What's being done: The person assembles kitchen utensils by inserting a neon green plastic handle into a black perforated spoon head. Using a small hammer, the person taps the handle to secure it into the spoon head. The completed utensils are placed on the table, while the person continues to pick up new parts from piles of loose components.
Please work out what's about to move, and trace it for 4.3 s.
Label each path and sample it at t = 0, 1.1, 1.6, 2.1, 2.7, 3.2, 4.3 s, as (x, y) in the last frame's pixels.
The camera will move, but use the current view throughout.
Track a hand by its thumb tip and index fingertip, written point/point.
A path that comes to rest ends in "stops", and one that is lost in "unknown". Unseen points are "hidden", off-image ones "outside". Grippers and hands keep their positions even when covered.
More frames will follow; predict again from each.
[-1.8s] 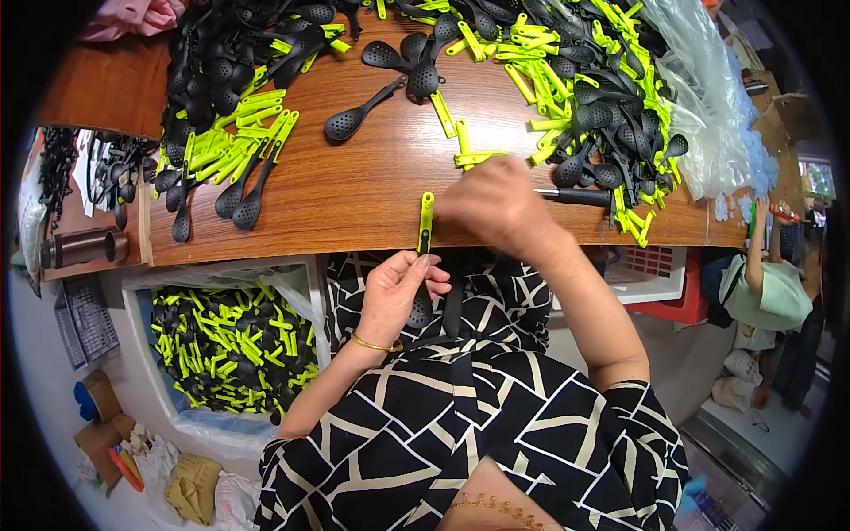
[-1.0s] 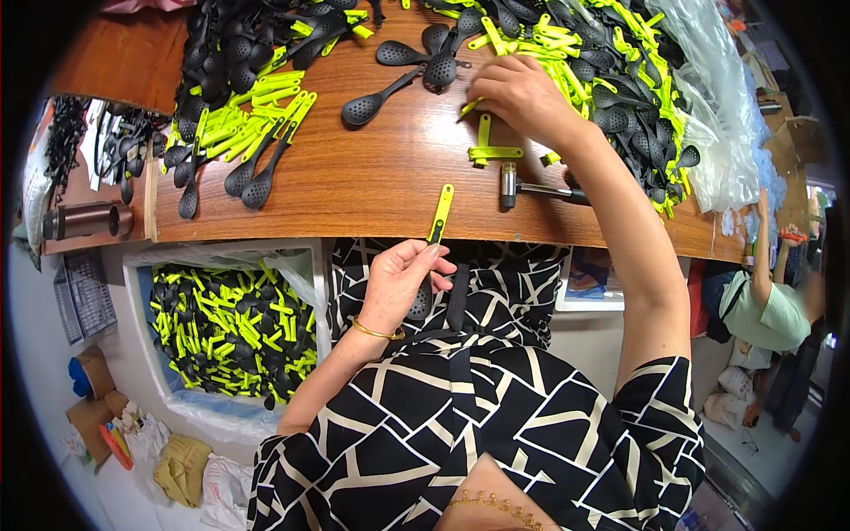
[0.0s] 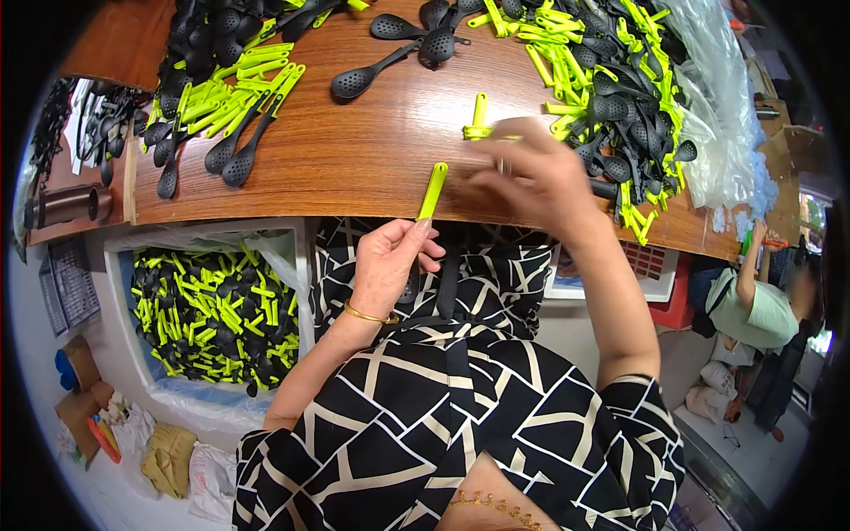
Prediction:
small hammer: (598, 189) (474, 204) (469, 203) (458, 204) (536, 175) (624, 182) (624, 182)
black perforated spoon with green handle: (422, 232) (417, 251) (423, 234) (421, 231) (373, 236) hidden hidden
neon green handle cover: (433, 191) (432, 193) (435, 214) (432, 198) (386, 204) hidden hidden
black perforated spoon head: (367, 74) (367, 74) (367, 74) (367, 74) (367, 74) (367, 74) (426, 132)
left hand: (425, 220)/(435, 235) (417, 228)/(440, 229) (426, 241)/(437, 232) (431, 236)/(434, 225) (380, 235)/(395, 236) (229, 261)/(222, 252) (432, 138)/(436, 123)
right hand: (481, 177)/(479, 153) (498, 211)/(470, 183) (494, 211)/(465, 184) (500, 200)/(468, 176) (533, 188)/(520, 169) (557, 110)/(559, 103) (468, 133)/(464, 117)

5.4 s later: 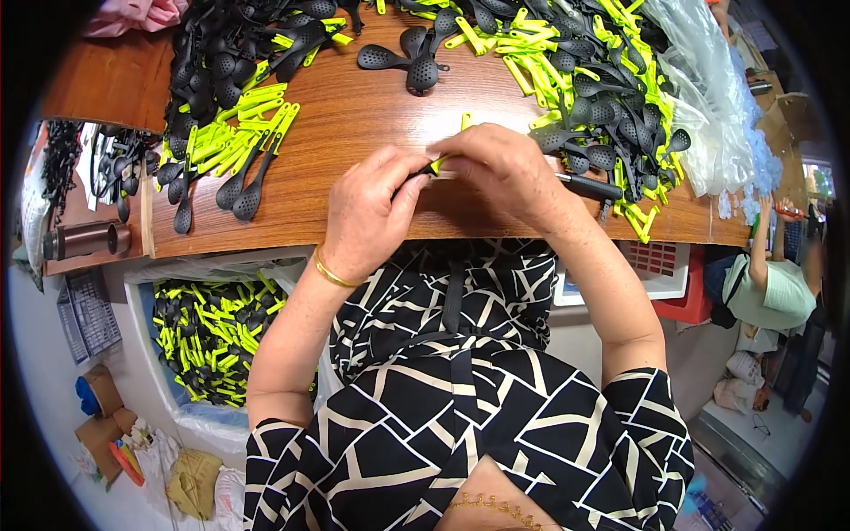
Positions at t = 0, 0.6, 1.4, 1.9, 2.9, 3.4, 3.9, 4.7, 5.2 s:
black perforated spoon head: (417, 174) (418, 265) (404, 279) (404, 279) (404, 279) (404, 283) stops
neon green handle half: (437, 165) (429, 200) (412, 216) (412, 215) (411, 215) (413, 218) stops
left hand: (419, 176)/(424, 159) (421, 247)/(432, 245) (408, 255)/(420, 252) (408, 250)/(422, 251) (407, 253)/(420, 253) (411, 255)/(423, 255) (410, 258)/(422, 259) stops
right hand: (447, 168)/(443, 151) (456, 221)/(443, 210) (540, 68)/(533, 51) (499, 53)/(492, 28) (547, 77)/(544, 65) (540, 65)/(529, 49) (439, 39)/(429, 4) (518, 60)/(511, 48) (509, 42)/(494, 40)

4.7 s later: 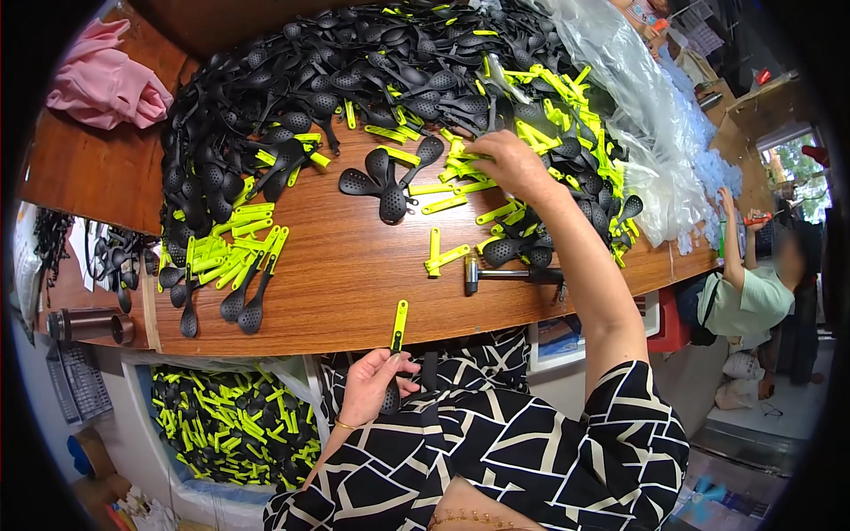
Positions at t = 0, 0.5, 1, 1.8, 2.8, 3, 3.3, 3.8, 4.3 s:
small hammer: (505, 275) (505, 275) (505, 275) (505, 275) (505, 275) (505, 275) (505, 275) (505, 275) (456, 304)
right hand: (477, 162)/(470, 151) (468, 147)/(454, 145) (409, 147)/(399, 121) (484, 150)/(481, 142) (411, 328)/(408, 315) (411, 334)/(406, 320) (406, 332)/(404, 319) (442, 315)/(445, 287) (493, 299)/(487, 287)

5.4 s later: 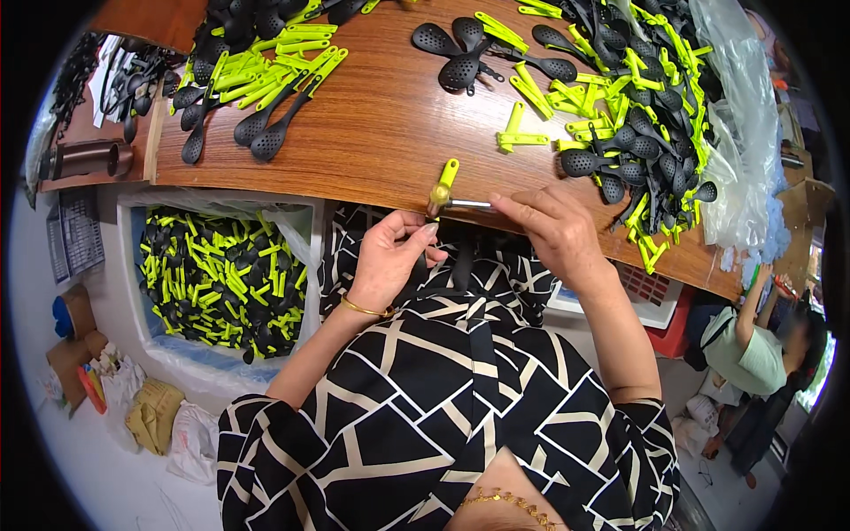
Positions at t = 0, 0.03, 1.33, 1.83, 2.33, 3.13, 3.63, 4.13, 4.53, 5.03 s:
small hammer: (475, 204) (475, 205) (592, 150) stops
black perforated spoon head: (461, 69) (461, 69) (461, 69) (476, 56) (453, 114) (451, 123) (438, 161) (449, 173) (437, 172) (444, 176)
neon green handle half: (525, 138) (525, 138) (530, 97) (529, 92) (496, 109) (494, 118) (473, 164) (473, 175) (466, 182) (474, 177)
left hand: (432, 227)/(434, 225) (432, 227)/(434, 225) (457, 90)/(452, 73) (475, 57)/(472, 40) (458, 119)/(473, 99) (454, 131)/(471, 108) (439, 165)/(452, 144) (442, 186)/(457, 162) stops
right hand: (533, 216)/(508, 195) (530, 219)/(502, 198) (542, 98)/(546, 86) (539, 101)/(538, 87) (513, 120)/(503, 104) (505, 127)/(492, 98) (485, 171)/(470, 149) (485, 182)/(471, 162) (489, 190)/(469, 174) (480, 188)/(468, 161)

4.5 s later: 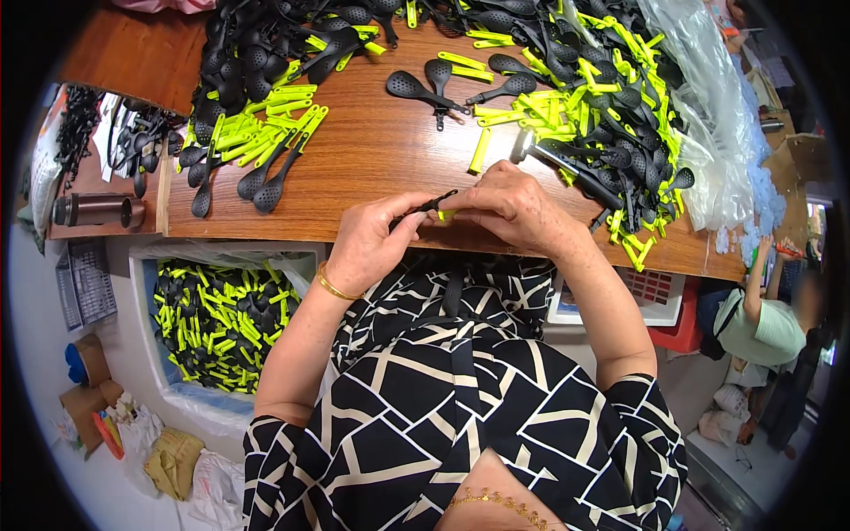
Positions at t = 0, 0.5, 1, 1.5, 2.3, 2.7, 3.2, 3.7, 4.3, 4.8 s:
black perforated spoon head: (420, 208) (425, 210) (417, 223) (418, 222) (413, 235) (412, 231) (417, 234) (408, 248) (406, 232) (403, 246)
neon green handle half: (445, 214) (450, 208) (447, 218) (450, 215) (434, 238) (440, 225) (438, 226) (421, 239) (422, 227) (421, 234)
left hand: (421, 217)/(433, 198) (422, 219)/(432, 195) (425, 229)/(434, 212) (423, 228)/(434, 206) (416, 241)/(426, 224) (416, 239)/(427, 222) (407, 240)/(418, 218) (403, 254)/(410, 243) (407, 238)/(416, 235) (404, 248)/(412, 239)
right hand: (467, 218)/(446, 205) (458, 217)/(442, 194) (465, 223)/(460, 214) (458, 220)/(457, 208) (447, 243)/(449, 229) (456, 231)/(454, 219) (442, 235)/(442, 218) (428, 242)/(422, 227) (430, 227)/(422, 217) (427, 238)/(423, 227)

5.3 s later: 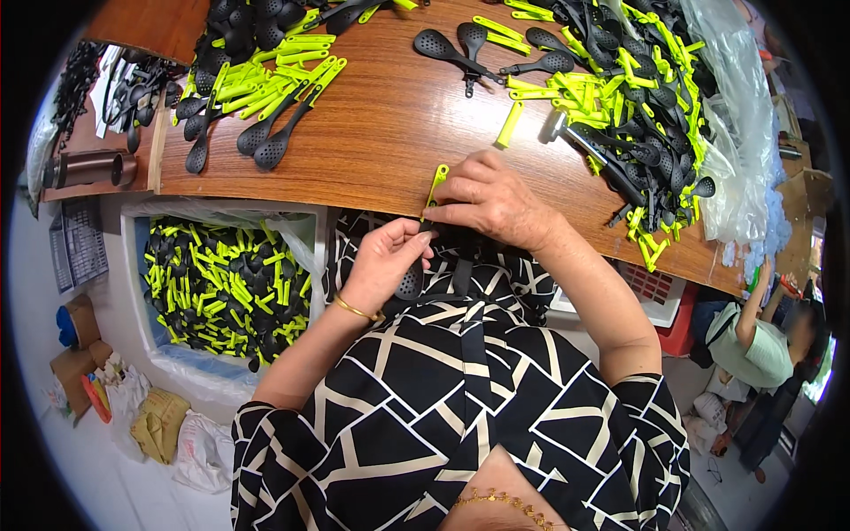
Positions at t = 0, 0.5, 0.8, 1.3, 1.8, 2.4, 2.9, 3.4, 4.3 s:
neon green handle half: (436, 189) (431, 196) (433, 194) (438, 199) (441, 204) (441, 208) (441, 206) (439, 200) (435, 206)
neon green handle cover: outside outside outside outside outside outside outside (500, 35) (435, 195)
right hand: (454, 223)/(433, 213) (505, 148)/(498, 133) (584, 126)/(587, 119) (508, 48)/(504, 31) outside (564, 22)/(552, 10) (451, 13)/(447, 4) (484, 89)/(487, 55) (441, 199)/(447, 174)

